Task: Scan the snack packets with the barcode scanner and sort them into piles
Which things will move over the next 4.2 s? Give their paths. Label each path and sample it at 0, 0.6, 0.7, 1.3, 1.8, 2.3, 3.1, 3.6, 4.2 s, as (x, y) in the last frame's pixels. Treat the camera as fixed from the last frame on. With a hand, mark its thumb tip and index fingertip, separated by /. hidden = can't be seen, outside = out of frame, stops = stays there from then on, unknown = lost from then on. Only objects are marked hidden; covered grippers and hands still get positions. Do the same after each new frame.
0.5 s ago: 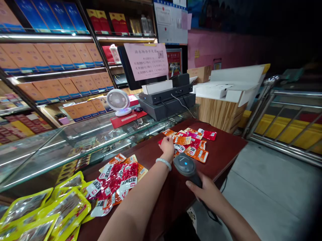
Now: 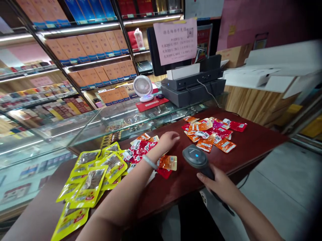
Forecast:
gray barcode scanner: (198, 161) (185, 177) (186, 177) (197, 170) (204, 168) (200, 175) (195, 174) (195, 174) (190, 164)
red snack packet: hidden (157, 149) (158, 147) (172, 150) (200, 134) (200, 134) hidden hidden hidden
orange snack packet: (169, 163) (169, 163) (169, 163) (169, 163) (169, 163) (170, 163) (192, 135) (195, 146) (195, 146)
orange snack packet: hidden hidden hidden hidden (160, 147) (160, 147) (160, 147) (161, 150) (171, 145)
left hand: (179, 138)/(179, 136) (155, 154)/(149, 150) (154, 151)/(151, 148) (164, 148)/(159, 149) (189, 146)/(185, 138) (167, 169)/(162, 156) (185, 141)/(182, 129) (159, 152)/(158, 144) (166, 146)/(166, 141)
right hand: (197, 172)/(195, 166) (183, 193)/(182, 182) (185, 193)/(183, 182) (195, 185)/(193, 175) (202, 181)/(199, 170) (199, 189)/(197, 179) (194, 188)/(192, 179) (194, 188)/(192, 180) (188, 177)/(185, 166)

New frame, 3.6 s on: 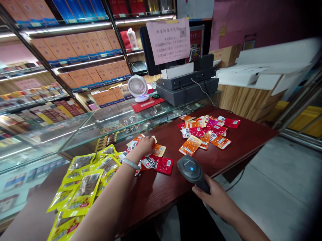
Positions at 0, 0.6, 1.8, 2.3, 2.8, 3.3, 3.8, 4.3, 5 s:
gray barcode scanner: (193, 172) (188, 162) (193, 166) (192, 158) (198, 157) (190, 163) (171, 171) (180, 160) (183, 161)
orange snack packet: (158, 150) (168, 144) (192, 137) (192, 137) hidden hidden hidden hidden hidden
red snack packet: (162, 165) (162, 165) (167, 141) (176, 139) (192, 133) stops
red snack packet: hidden hidden hidden hidden hidden hidden (140, 144) (165, 142) (177, 130)
left hand: (156, 152)/(155, 144) (164, 146)/(163, 141) (168, 145)/(163, 141) (174, 143)/(173, 135) (193, 131)/(187, 124) (144, 149)/(138, 145) (139, 147)/(138, 144) (164, 142)/(162, 140) (158, 151)/(153, 145)
right hand: (193, 185)/(190, 178) (186, 175)/(183, 165) (191, 179)/(189, 169) (189, 170)/(188, 164) (194, 169)/(194, 167) (187, 174)/(186, 168) (169, 186)/(168, 170) (177, 172)/(177, 167) (181, 173)/(179, 165)

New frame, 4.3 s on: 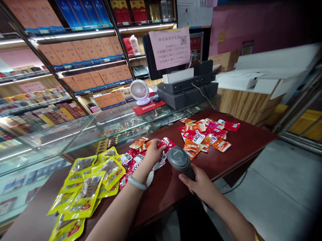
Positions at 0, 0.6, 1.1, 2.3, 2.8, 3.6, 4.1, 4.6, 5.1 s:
gray barcode scanner: (181, 163) (184, 164) (180, 168) (187, 164) (185, 166) (189, 159) (184, 162) (171, 167) (175, 167)
red snack packet: (167, 145) (178, 133) (178, 133) hidden hidden hidden hidden hidden hidden
red snack packet: (159, 161) (159, 161) (158, 159) (181, 136) (177, 143) hidden hidden hidden hidden
orange snack packet: (152, 144) (152, 144) (152, 144) (152, 144) (155, 144) (177, 134) (188, 139) stops
orange snack packet: (139, 143) (139, 143) (139, 143) (139, 143) (139, 143) (139, 143) (142, 140) (148, 138) (159, 137)
left hand: (166, 145)/(163, 143) (160, 153)/(155, 147) (159, 162)/(152, 153) (181, 140)/(172, 124) (154, 147)/(149, 140) (179, 139)/(173, 135) (144, 142)/(138, 142) (143, 137)/(143, 140) (157, 136)/(160, 136)
right hand: (179, 174)/(179, 169) (182, 176)/(181, 168) (179, 182)/(178, 171) (185, 177)/(184, 169) (184, 179)/(182, 170) (186, 169)/(185, 163) (181, 174)/(180, 166) (169, 180)/(169, 170) (172, 179)/(172, 171)

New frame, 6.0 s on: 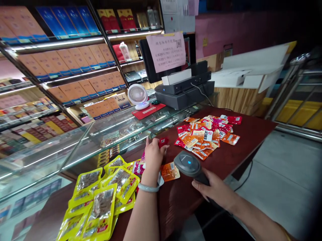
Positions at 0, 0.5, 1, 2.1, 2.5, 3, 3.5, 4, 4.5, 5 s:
gray barcode scanner: (191, 167) (195, 164) (199, 160) (199, 163) (196, 163) (197, 163) (193, 163) stops
red snack packet: (162, 143) (175, 143) (180, 146) hidden hidden hidden hidden hidden hidden hidden
orange snack packet: (170, 172) (170, 172) (170, 172) (174, 151) (179, 149) (182, 141) (188, 141) (188, 141) hidden hidden
red snack packet: hidden hidden hidden hidden (156, 158) (156, 158) (162, 155) (176, 149) (183, 143) (183, 143)
magenta snack packet: hidden (150, 154) (150, 154) (150, 154) (150, 154) (150, 154) (150, 154) (150, 154) (150, 154) (157, 146)
left hand: (166, 145)/(161, 143) (178, 149)/(172, 141) (183, 150)/(180, 142) (175, 145)/(171, 145) (187, 157)/(185, 146) (183, 152)/(179, 143) (163, 160)/(155, 153) (176, 156)/(171, 151) (171, 151)/(167, 140) (154, 149)/(152, 147)
right hand: (190, 181)/(189, 177) (192, 177)/(193, 176) (195, 170)/(197, 172) (195, 176)/(196, 175) (193, 176)/(195, 176) (195, 175)/(197, 177) (191, 176)/(194, 176) (191, 173)/(194, 173) (193, 174)/(197, 176) (191, 176)/(194, 176)

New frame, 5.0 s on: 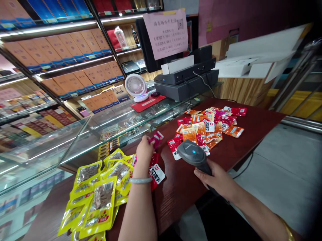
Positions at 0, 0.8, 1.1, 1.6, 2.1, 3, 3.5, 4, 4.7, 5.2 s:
gray barcode scanner: (194, 156) (191, 159) (189, 161) (187, 161) (183, 160) (184, 160) (185, 156) (188, 157) (189, 173) (194, 174)
magenta snack packet: (155, 139) (179, 142) (179, 142) (179, 142) (179, 142) hidden hidden hidden hidden hidden
red snack packet: hidden (148, 160) (150, 160) (157, 154) (163, 145) (177, 142) hidden hidden hidden hidden
magenta snack packet: (139, 162) (139, 162) hidden hidden hidden (158, 150) (161, 147) (167, 144) (184, 145) (184, 145)
red snack packet: (156, 176) (156, 176) (156, 176) (156, 176) (156, 176) (156, 176) (156, 176) (156, 176) (154, 184) (162, 169)
left hand: (153, 142)/(151, 140) (179, 144)/(175, 134) (150, 159)/(151, 152) (156, 145)/(153, 146) (158, 136)/(157, 141) (158, 150)/(152, 150) (162, 149)/(156, 146) (167, 145)/(161, 143) (160, 167)/(157, 157) (158, 157)/(156, 159)
right hand: (192, 170)/(195, 170) (189, 174)/(194, 174) (189, 176)/(196, 179) (187, 176)/(192, 176) (182, 176)/(185, 174) (183, 176)/(188, 176) (183, 170)/(187, 170) (185, 170)/(186, 167) (189, 192)/(189, 185) unknown

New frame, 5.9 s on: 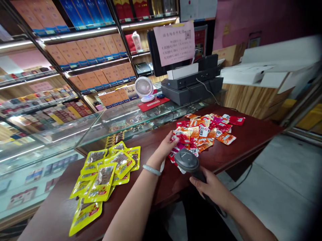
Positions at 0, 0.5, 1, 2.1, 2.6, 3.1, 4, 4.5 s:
gray barcode scanner: (189, 164) (193, 156) (186, 146) (143, 140) (155, 134) (154, 142) (153, 147) (153, 148)
yellow snack pouch: (122, 163) (122, 163) (122, 163) (119, 147) (141, 140) (151, 139) stops
yellow snack pouch: hidden hidden hidden hidden (120, 164) (120, 164) (139, 142) (151, 137)
left hand: (179, 141)/(174, 134) (187, 147)/(179, 134) (178, 141)/(174, 130) (118, 143)/(119, 145) (135, 140)/(137, 140) (141, 145)/(141, 139) (124, 141)/(122, 143) (137, 141)/(138, 141)
right hand: (186, 178)/(185, 173) (191, 167)/(191, 167) (183, 155)/(182, 155) (144, 147)/(152, 148) (155, 142)/(159, 143) (155, 150)/(154, 146) (154, 156)/(156, 154) (154, 156)/(155, 153)

